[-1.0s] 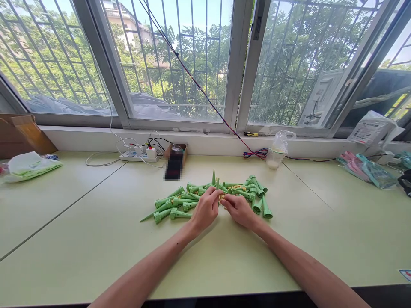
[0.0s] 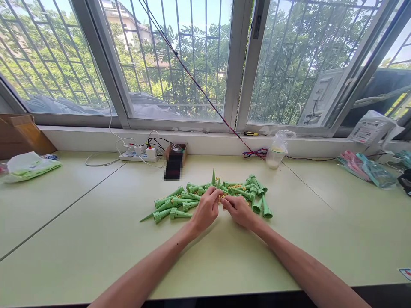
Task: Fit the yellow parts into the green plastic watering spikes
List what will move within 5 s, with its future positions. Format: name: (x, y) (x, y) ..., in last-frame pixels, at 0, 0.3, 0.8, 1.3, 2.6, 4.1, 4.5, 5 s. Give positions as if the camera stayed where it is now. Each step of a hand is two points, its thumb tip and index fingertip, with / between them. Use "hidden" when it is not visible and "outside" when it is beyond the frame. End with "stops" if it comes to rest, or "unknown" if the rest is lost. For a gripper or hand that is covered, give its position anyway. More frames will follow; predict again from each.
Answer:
small yellow plastic valve: (222, 198) (222, 198) (222, 198) (222, 198) hidden (221, 203) (221, 206) (225, 206)
right hand: (222, 200)/(226, 211) (221, 200)/(225, 210) (222, 199)/(228, 212) (221, 200)/(226, 210) (222, 198)/(229, 211) (219, 206)/(228, 212) (220, 209)/(227, 213) (223, 207)/(230, 212)

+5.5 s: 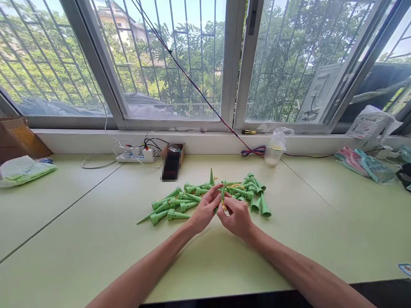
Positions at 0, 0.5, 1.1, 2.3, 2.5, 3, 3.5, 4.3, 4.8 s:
left hand: (224, 195)/(225, 186) (222, 193)/(222, 196) (221, 193)/(220, 196) (225, 196)/(219, 208) (225, 198)/(219, 209) (224, 201)/(224, 188) (220, 200)/(222, 188) (222, 197)/(219, 206) (221, 197)/(219, 206)
right hand: (222, 206)/(226, 215) (220, 207)/(222, 217) (220, 208)/(222, 217) (228, 190)/(235, 203) (227, 191)/(232, 204) (230, 188)/(230, 199) (231, 187)/(230, 196) (233, 189)/(232, 186) (234, 191)/(230, 188)

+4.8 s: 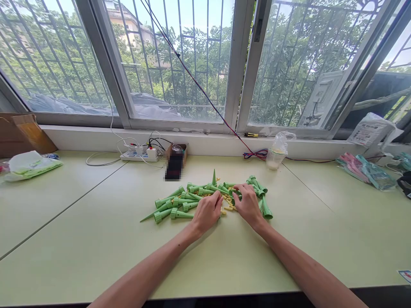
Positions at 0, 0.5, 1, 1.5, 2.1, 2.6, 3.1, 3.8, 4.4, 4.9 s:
green plastic watering spike: hidden hidden hidden hidden hidden hidden hidden hidden (232, 197) (224, 189)
left hand: (223, 198)/(221, 206) (222, 197)/(219, 205) (222, 199)/(223, 199) (223, 206)/(225, 202) (212, 188)/(216, 184) (201, 180)/(208, 177) (201, 179)/(206, 174) (202, 179)/(206, 170) (223, 194)/(225, 190) (226, 197)/(226, 190)
right hand: (235, 193)/(232, 190) (235, 192)/(233, 192) (238, 187)/(236, 188) (240, 186)/(238, 187) (239, 186)/(237, 188) (238, 187)/(236, 189) (238, 187)/(236, 189) (238, 187)/(236, 188) (242, 187)/(242, 187) (237, 188)/(235, 186)

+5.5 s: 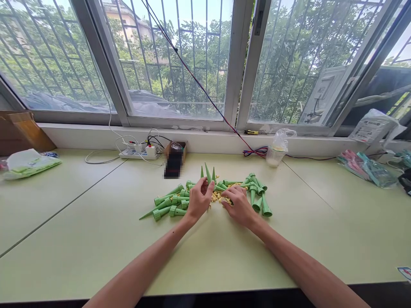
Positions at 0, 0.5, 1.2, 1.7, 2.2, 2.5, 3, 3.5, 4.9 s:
green plastic watering spike: (209, 175) (209, 176) (214, 180) (217, 182) (219, 183) (219, 183) (219, 183) (220, 183) (223, 186)
left hand: (215, 183)/(214, 183) (217, 184)/(215, 185) (219, 187)/(218, 184) (219, 187)/(220, 183) (218, 187)/(221, 183) (219, 188)/(221, 183) (219, 188)/(220, 184) (219, 189)/(221, 183) (221, 194)/(223, 186)
right hand: (223, 201)/(220, 199) (227, 205)/(221, 206) (227, 193)/(222, 195) (228, 190)/(225, 191) (227, 191)/(225, 189) (227, 191)/(225, 190) (227, 192)/(225, 190) (227, 192)/(225, 189) (229, 189)/(227, 193)

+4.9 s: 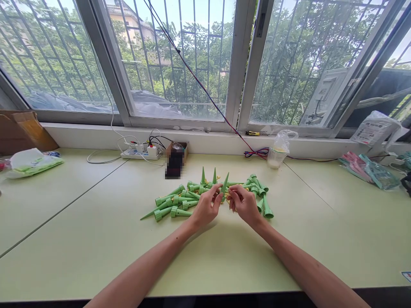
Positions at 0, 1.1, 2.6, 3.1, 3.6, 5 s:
left hand: (223, 195)/(225, 187) (224, 195)/(225, 187) (222, 195)/(225, 188) (223, 195)/(227, 188) (224, 195)/(228, 187) (228, 205)/(229, 184)
right hand: (230, 190)/(229, 194) (230, 190)/(228, 193) (228, 190)/(229, 202) (227, 193)/(228, 204) (225, 194)/(228, 206) (224, 197)/(229, 207)

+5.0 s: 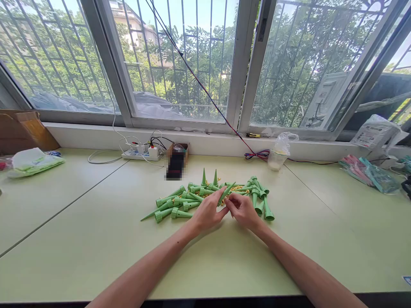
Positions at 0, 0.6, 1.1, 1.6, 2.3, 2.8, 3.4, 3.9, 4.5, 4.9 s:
left hand: (229, 207)/(229, 186) (228, 206)/(228, 191) (227, 207)/(229, 192) (226, 207)/(230, 197) (226, 207)/(229, 195) (228, 205)/(228, 192) (228, 207)/(228, 195) (228, 206)/(229, 199) (228, 208)/(227, 203) (226, 206)/(226, 202)

